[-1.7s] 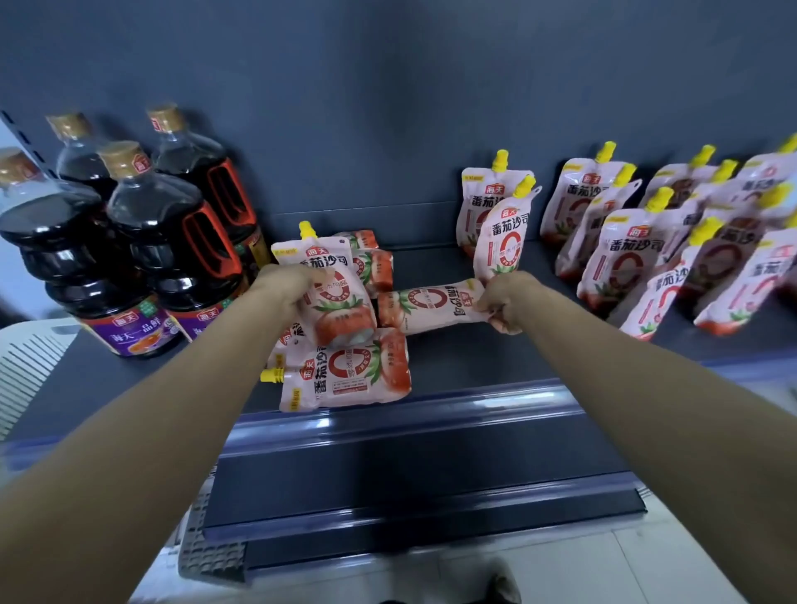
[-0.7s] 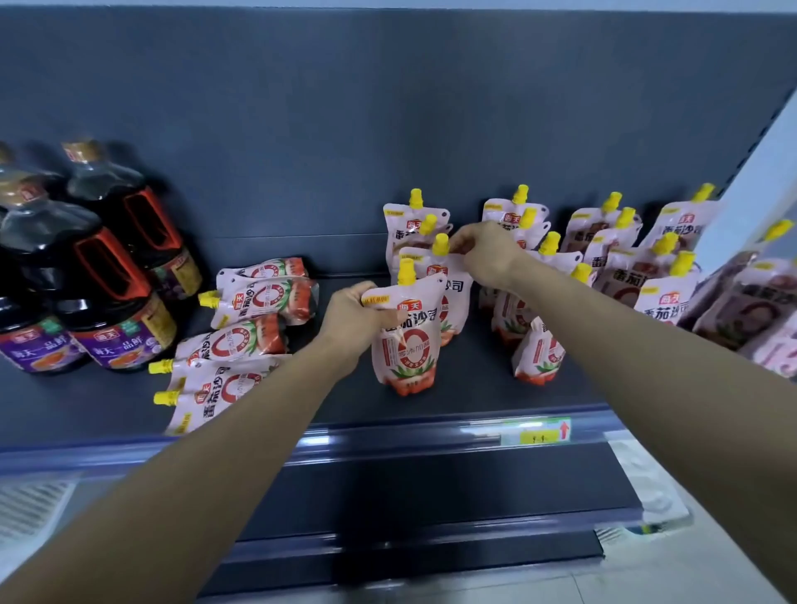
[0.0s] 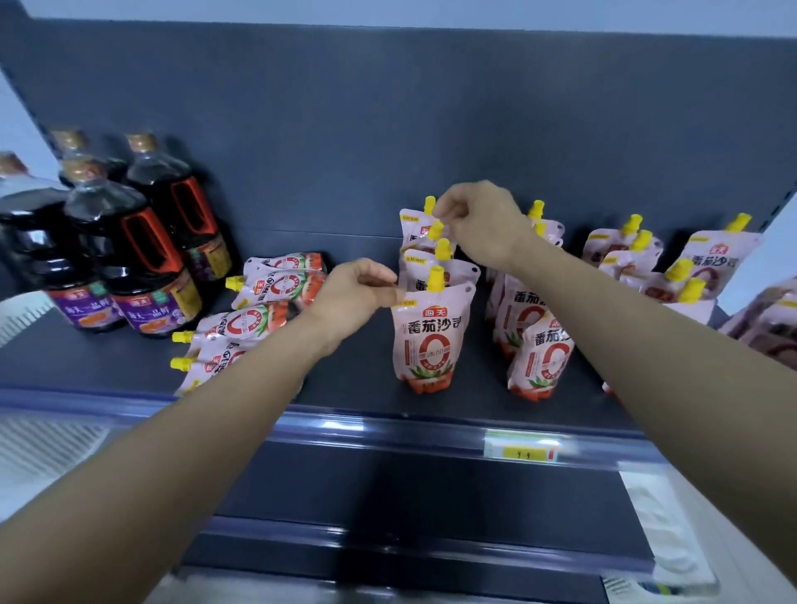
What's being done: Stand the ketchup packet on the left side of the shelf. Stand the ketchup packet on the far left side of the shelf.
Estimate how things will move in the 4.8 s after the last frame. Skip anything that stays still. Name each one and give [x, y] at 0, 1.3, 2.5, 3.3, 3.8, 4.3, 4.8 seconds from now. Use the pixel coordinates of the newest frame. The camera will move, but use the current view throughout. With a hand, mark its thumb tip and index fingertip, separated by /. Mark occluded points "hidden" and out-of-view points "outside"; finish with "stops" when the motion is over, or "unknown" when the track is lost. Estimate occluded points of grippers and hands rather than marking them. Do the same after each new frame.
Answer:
pink ketchup pouch with yellow cap: [212, 366] [255, 371] [278, 329] [298, 336] stops
pink ketchup pouch with yellow cap: [239, 325] [263, 326] [325, 296] [318, 289] stops
left hand: [405, 295]/[399, 282] [207, 369]/[171, 371] [279, 284]/[248, 272] [274, 252]/[266, 260] [245, 283]/[224, 290] [262, 292]/[244, 299] [247, 300]/[227, 305]
right hand: [465, 214]/[437, 214] [214, 326]/[217, 307] [323, 268]/[318, 255] [350, 224]/[328, 241] [286, 232]/[282, 221] [279, 255]/[259, 231] [271, 275]/[235, 256]

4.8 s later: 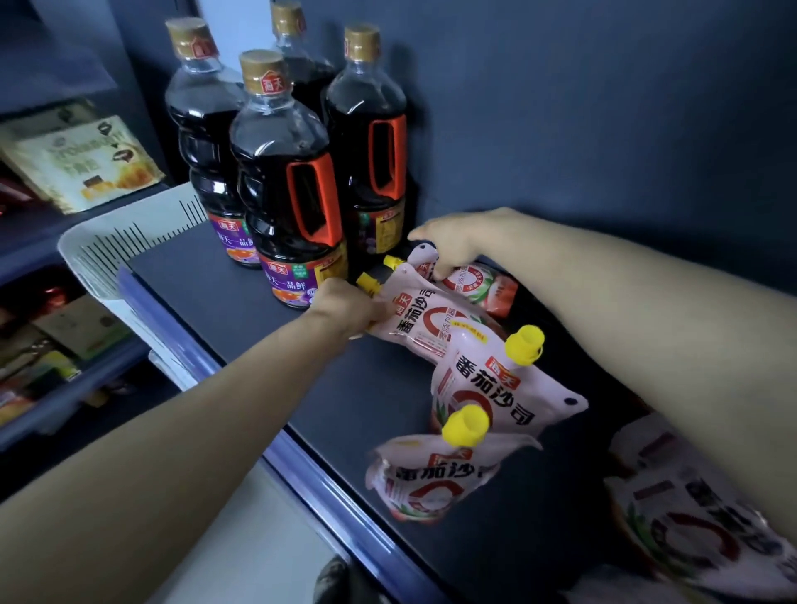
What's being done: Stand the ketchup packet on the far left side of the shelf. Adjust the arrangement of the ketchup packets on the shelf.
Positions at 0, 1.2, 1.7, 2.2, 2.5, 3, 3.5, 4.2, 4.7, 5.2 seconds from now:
pink ketchup pouch with yellow cap: [426, 318] [537, 323] [555, 334] [559, 361] [559, 361] [559, 361] hidden hidden hidden hidden
pink ketchup pouch with yellow cap: [463, 280] [571, 289] [582, 298] [591, 297] stops
left hand: [396, 307]/[370, 310] [516, 295]/[502, 299] [527, 306]/[512, 306] [592, 231]/[583, 220] outside unknown
right hand: [439, 279]/[409, 231] [613, 254]/[609, 255] [652, 272]/[635, 281] [720, 235]/[741, 228] outside unknown

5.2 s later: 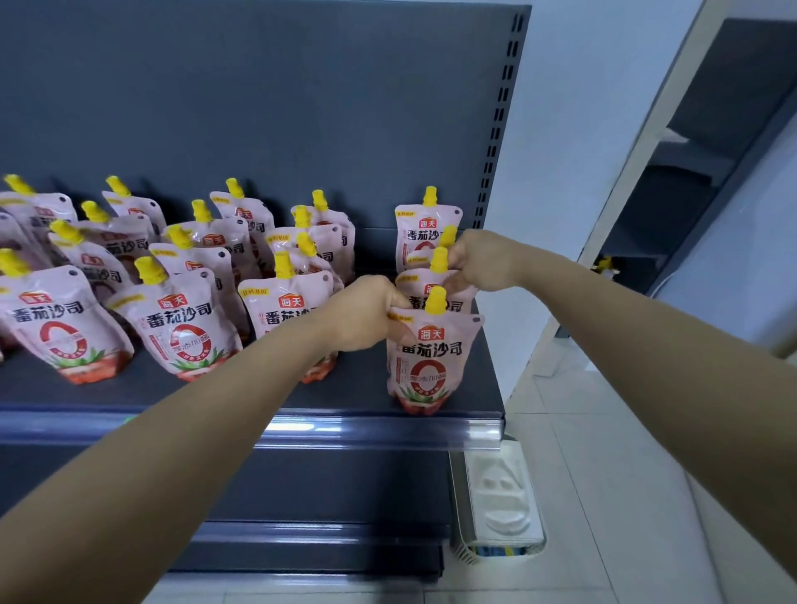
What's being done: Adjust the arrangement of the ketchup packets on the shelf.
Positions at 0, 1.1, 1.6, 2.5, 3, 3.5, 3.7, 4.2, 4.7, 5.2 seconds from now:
left hand: [414, 338]/[412, 333] [423, 298]/[417, 297] [422, 284]/[412, 285] [409, 274]/[411, 272] [408, 248]/[406, 243] [420, 335]/[406, 338] [431, 334]/[413, 334] [433, 327]/[422, 331] [387, 290]/[396, 275] [276, 307]/[278, 297]
right hand: [441, 291]/[452, 286] [450, 260]/[450, 255] [435, 246]/[453, 247] [452, 249]/[447, 246] [468, 221]/[470, 224] [453, 264]/[460, 268] [463, 261]/[467, 269] [461, 262]/[465, 268] [406, 221]/[408, 227] [308, 259]/[335, 266]

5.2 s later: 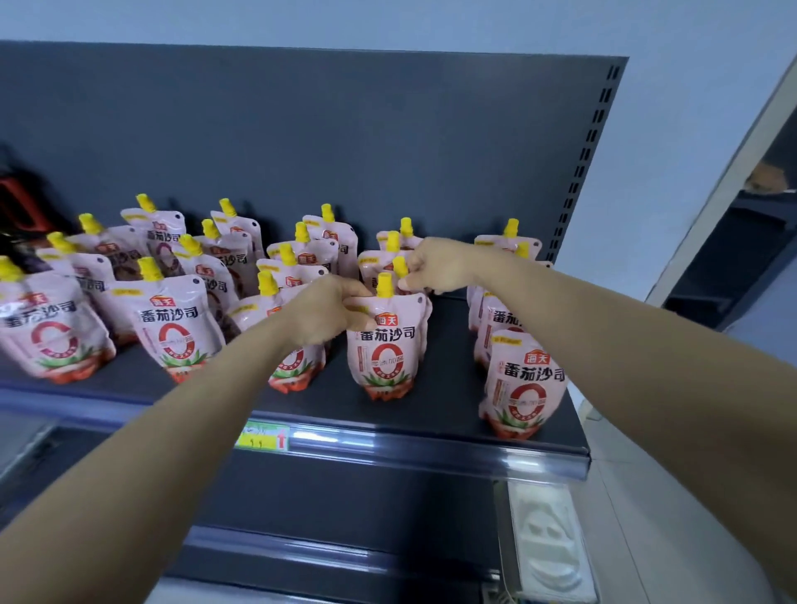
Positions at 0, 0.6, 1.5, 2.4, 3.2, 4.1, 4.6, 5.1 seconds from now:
pink ketchup pouch with yellow cap: [386, 345] [392, 371] stops
pink ketchup pouch with yellow cap: [408, 293] [403, 299] [400, 298] [402, 301] [401, 306] [398, 316] stops
pink ketchup pouch with yellow cap: [384, 265] [384, 265] [384, 265] [384, 265] [408, 267] stops
pink ketchup pouch with yellow cap: [403, 243] [403, 243] [403, 243] [403, 243] [403, 243] [415, 244] [425, 245] [425, 238]
left hand: [374, 324]/[376, 315] [378, 342]/[392, 330] [373, 349]/[375, 340] [384, 281]/[385, 266] [394, 286]/[392, 291] [391, 267]/[388, 267] unknown
right hand: [403, 282]/[428, 290] [414, 282]/[425, 285] [406, 288]/[424, 290] [432, 248]/[423, 240] [412, 268]/[426, 263] [438, 239]/[439, 232] [450, 233]/[450, 234] [457, 221]/[451, 225]

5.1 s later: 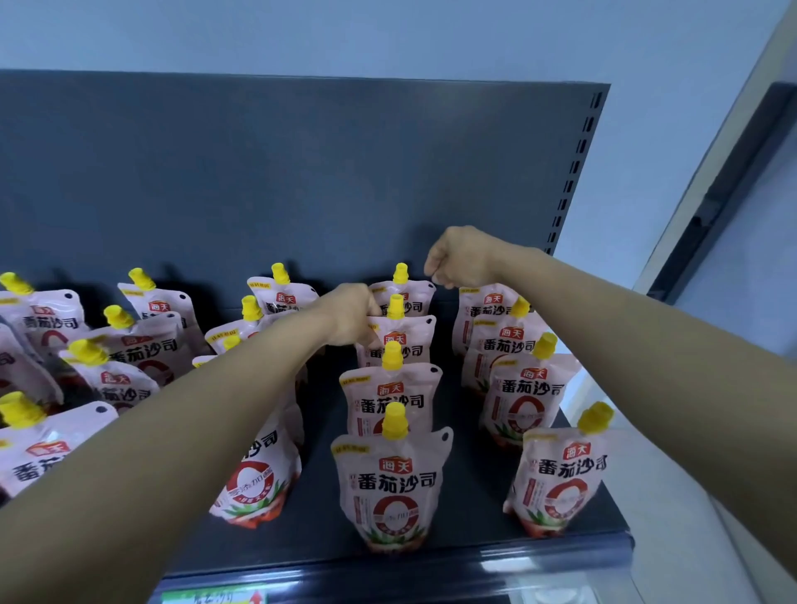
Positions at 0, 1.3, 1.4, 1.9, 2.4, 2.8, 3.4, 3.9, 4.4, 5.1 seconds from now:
pink ketchup pouch with yellow cap: [254, 467] [231, 468] [233, 483] [230, 505] [225, 507] [223, 511] stops
pink ketchup pouch with yellow cap: hidden [230, 381] [233, 385] [238, 393] [241, 391] [243, 397] [244, 401] [244, 399] [248, 402] [254, 399]
pink ketchup pouch with yellow cap: [243, 334] [243, 334] [243, 334] [243, 334] [243, 334] [243, 334] [243, 334] [258, 336] [277, 337] [275, 335]
left hand: [374, 346]/[365, 342] [205, 452]/[147, 455] [201, 462]/[168, 477] [186, 484]/[209, 463] [180, 484]/[189, 474] [164, 496]/[172, 488] [118, 404]/[163, 400] [205, 379]/[221, 356] [226, 389]/[192, 392] [209, 391]/[205, 394]
right hand: [442, 274]/[433, 276] [259, 374]/[270, 362] [255, 376]/[272, 365] [255, 373]/[273, 364] [251, 371]/[274, 355] [247, 378]/[273, 363] [257, 381]/[262, 382] [265, 321]/[278, 312] [279, 328]/[299, 324] [283, 327]/[301, 329]

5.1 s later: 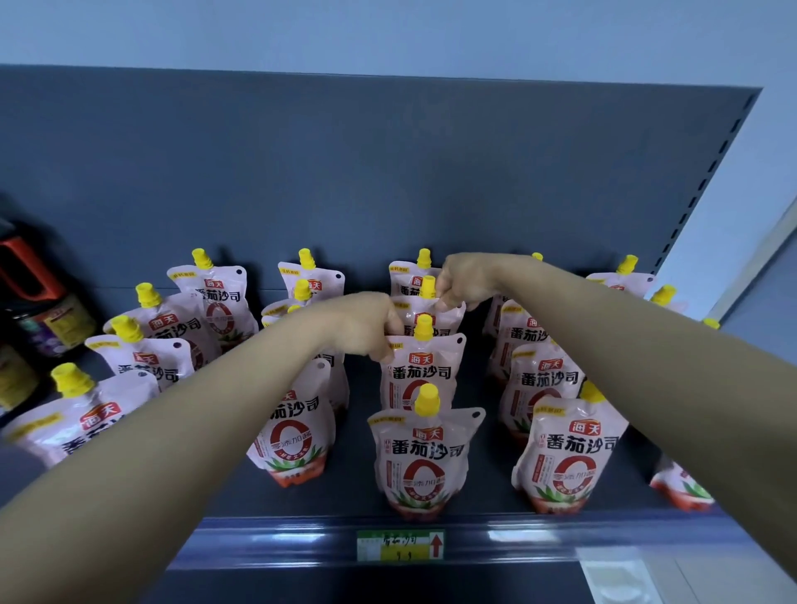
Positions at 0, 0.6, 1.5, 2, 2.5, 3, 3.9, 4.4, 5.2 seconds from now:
pink ketchup pouch with yellow cap: [290, 426] [290, 426] [290, 426] [290, 426] [290, 426] [290, 434] [276, 452] stops
pink ketchup pouch with yellow cap: [315, 352] [315, 352] [315, 352] [315, 352] [315, 352] [280, 357] [269, 367] [275, 368] [284, 371]
pink ketchup pouch with yellow cap: [289, 311] [289, 311] [289, 311] [289, 311] [289, 311] [289, 311] [289, 311] [289, 311] [304, 320]
left hand: [393, 357]/[390, 360] [398, 311]/[401, 302] [394, 307]/[397, 308] [389, 290]/[399, 283] [293, 334]/[289, 315] [258, 423]/[265, 417] [234, 431]/[241, 436] [239, 343]/[250, 329] [267, 348]/[270, 346]
right hand: [438, 307]/[450, 309] [452, 278]/[455, 281] [446, 255]/[451, 256] [446, 245]/[442, 251] [334, 319]/[337, 311] [318, 345]/[332, 337] [315, 357]/[325, 358] [330, 300]/[322, 279] [306, 311]/[330, 309]

